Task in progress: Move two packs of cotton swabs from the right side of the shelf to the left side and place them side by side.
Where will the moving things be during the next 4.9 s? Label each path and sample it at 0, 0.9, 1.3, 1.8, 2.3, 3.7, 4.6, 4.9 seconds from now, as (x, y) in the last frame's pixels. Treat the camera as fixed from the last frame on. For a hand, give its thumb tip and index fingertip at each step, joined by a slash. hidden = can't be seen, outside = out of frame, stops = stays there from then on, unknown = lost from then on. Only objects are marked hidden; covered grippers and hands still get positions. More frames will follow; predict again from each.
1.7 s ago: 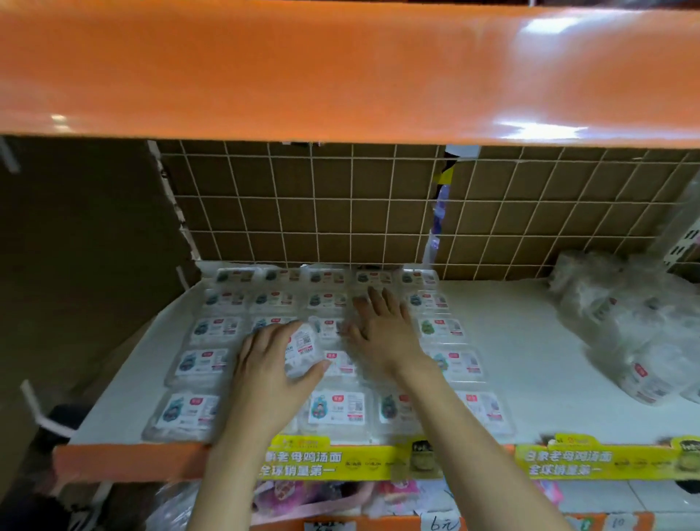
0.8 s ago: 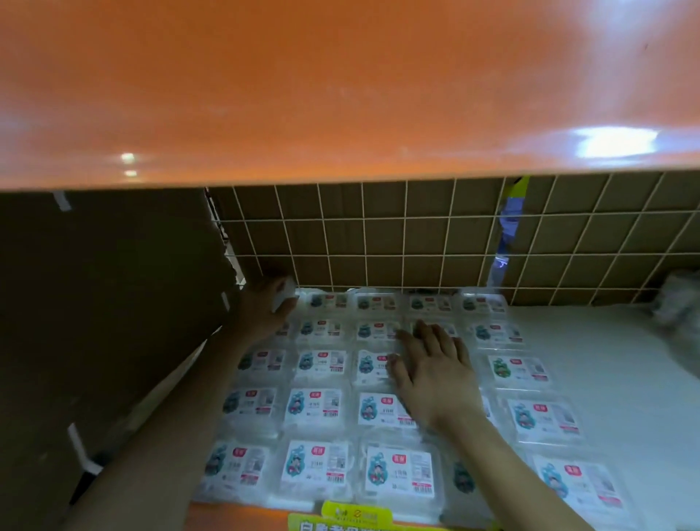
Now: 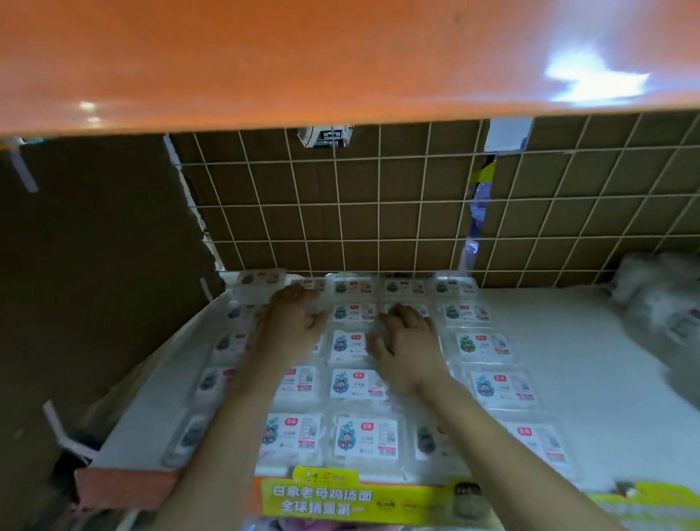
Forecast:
left hand: (324, 308)/(319, 298) outside outside/(693, 357) outside outside outside outside outside
right hand: (370, 329)/(375, 314) outside outside outside outside outside outside outside

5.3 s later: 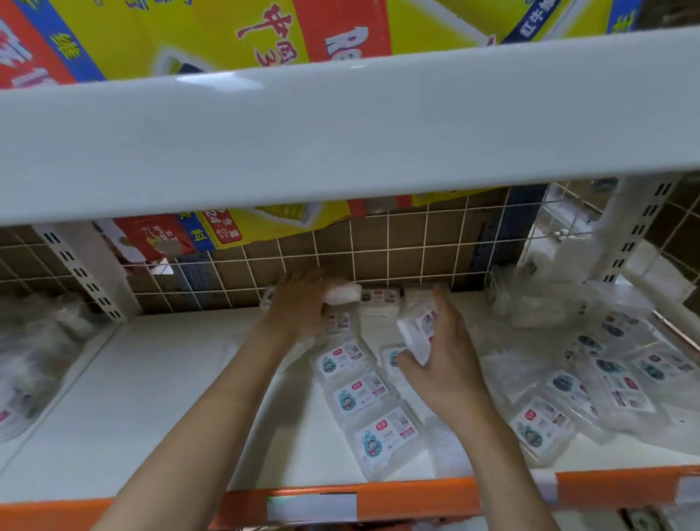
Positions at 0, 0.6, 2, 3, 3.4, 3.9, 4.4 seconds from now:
clear box of cotton swabs: (340, 293) (117, 368) outside outside outside outside outside
clear box of cotton swabs: (420, 332) (254, 353) outside outside outside outside outside
left hand: (332, 303)/(344, 275) (106, 391)/(115, 327) outside outside outside outside outside
right hand: (397, 350)/(430, 285) (220, 383)/(218, 317) outside outside outside outside outside

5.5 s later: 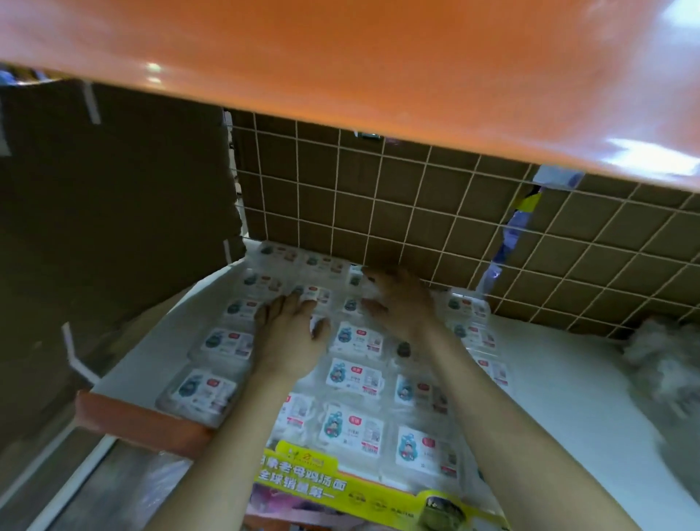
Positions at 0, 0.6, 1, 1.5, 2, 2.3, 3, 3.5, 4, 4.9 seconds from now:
left hand: (324, 320)/(311, 308) (324, 319)/(311, 304) (327, 319)/(311, 306) (366, 329)/(352, 321) outside/(693, 457) outside outside outside outside outside
right hand: (364, 296)/(363, 264) (383, 308)/(376, 286) (395, 321)/(398, 297) (516, 411)/(505, 374) outside outside outside outside outside outside

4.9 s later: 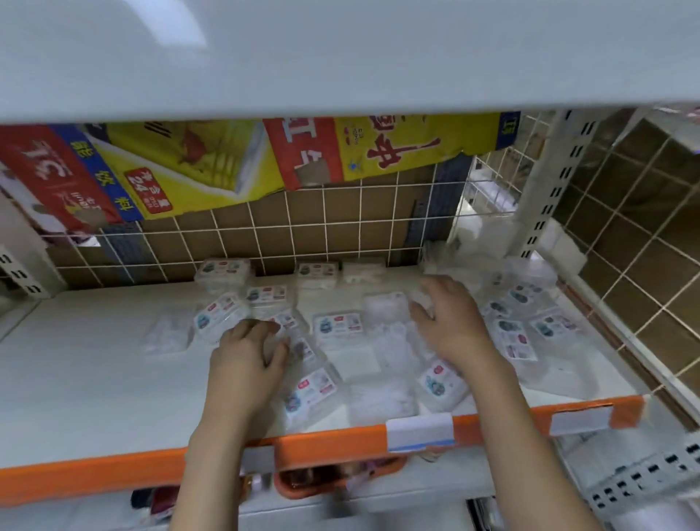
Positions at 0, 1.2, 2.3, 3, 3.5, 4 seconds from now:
clear box of cotton swabs: (339, 327) (341, 325) (142, 336) outside outside outside
clear box of cotton swabs: (424, 302) (444, 295) (243, 328) (109, 328) (38, 314) outside
left hand: (283, 342)/(276, 335) (362, 338)/(338, 286) (158, 350)/(120, 293) outside outside outside
right hand: (414, 303)/(419, 286) (432, 296)/(445, 280) (213, 351)/(249, 295) (79, 346)/(128, 280) (36, 338)/(37, 294) outside

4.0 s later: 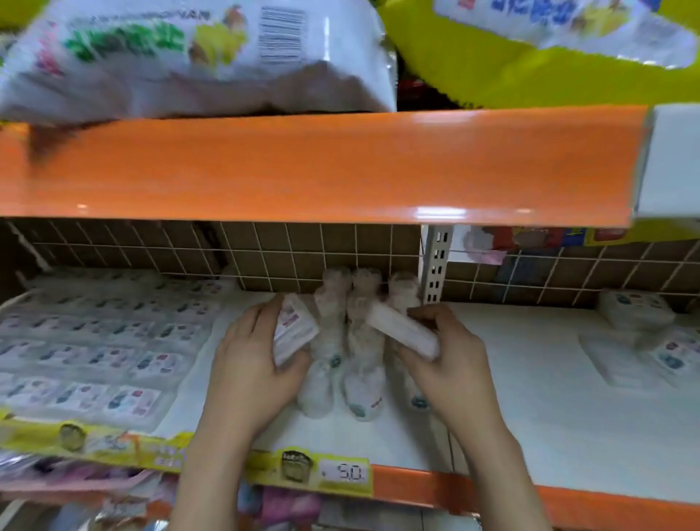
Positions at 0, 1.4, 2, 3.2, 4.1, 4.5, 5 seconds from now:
clear box of cotton swabs: (292, 328) (113, 305) (164, 278) stops
clear box of cotton swabs: (402, 330) (189, 322) (216, 341) (208, 273) (211, 284) stops
left hand: (299, 352)/(284, 298) (105, 323)/(114, 296) (160, 296)/(177, 276) (112, 332)/(125, 333) (120, 329)/(128, 326) (160, 342)/(173, 346) (307, 372)/(311, 367)
right hand: (399, 340)/(403, 315) (173, 333)/(165, 312) (188, 355)/(196, 336) (194, 274)/(195, 258) (178, 308)/(192, 298) (214, 336)/(226, 319) (387, 371)/(389, 350)

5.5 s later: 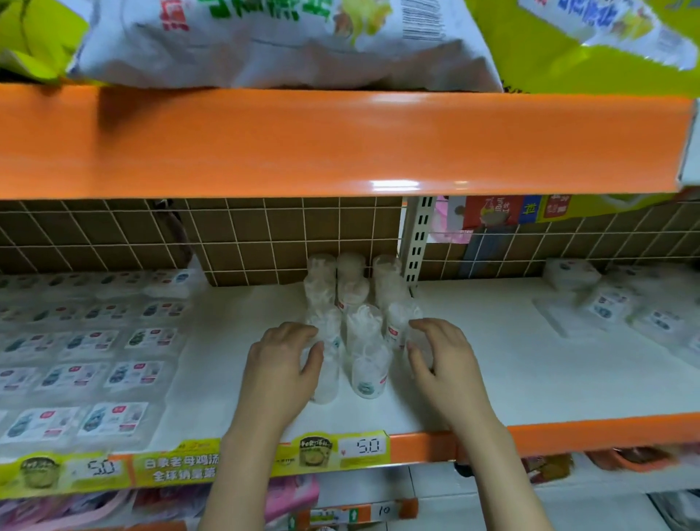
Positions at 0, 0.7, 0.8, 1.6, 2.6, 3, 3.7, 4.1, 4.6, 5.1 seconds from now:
clear box of cotton swabs: (608, 304) (608, 304) (608, 304) (608, 304) (615, 304) (598, 302) (682, 325) (683, 329) (677, 337) (589, 317)
clear box of cotton swabs: (632, 275) (632, 275) (632, 275) (632, 275) (632, 275) (632, 275) (630, 276) (627, 280) (681, 287) (643, 308)
left hand: (317, 344)/(314, 341) (491, 314)/(471, 315) (523, 326)/(502, 323) (549, 335)/(531, 330) (640, 319)/(610, 277) (616, 320)/(591, 273) outside/(662, 303) outside/(667, 307) outside/(651, 304) (621, 337)/(569, 296)
right hand: (414, 350)/(408, 329) (571, 339)/(551, 323) (593, 342)/(574, 327) (633, 348)/(613, 332) outside outside (650, 287)/(637, 264) (648, 293)/(635, 270) outside (662, 328)/(661, 287)

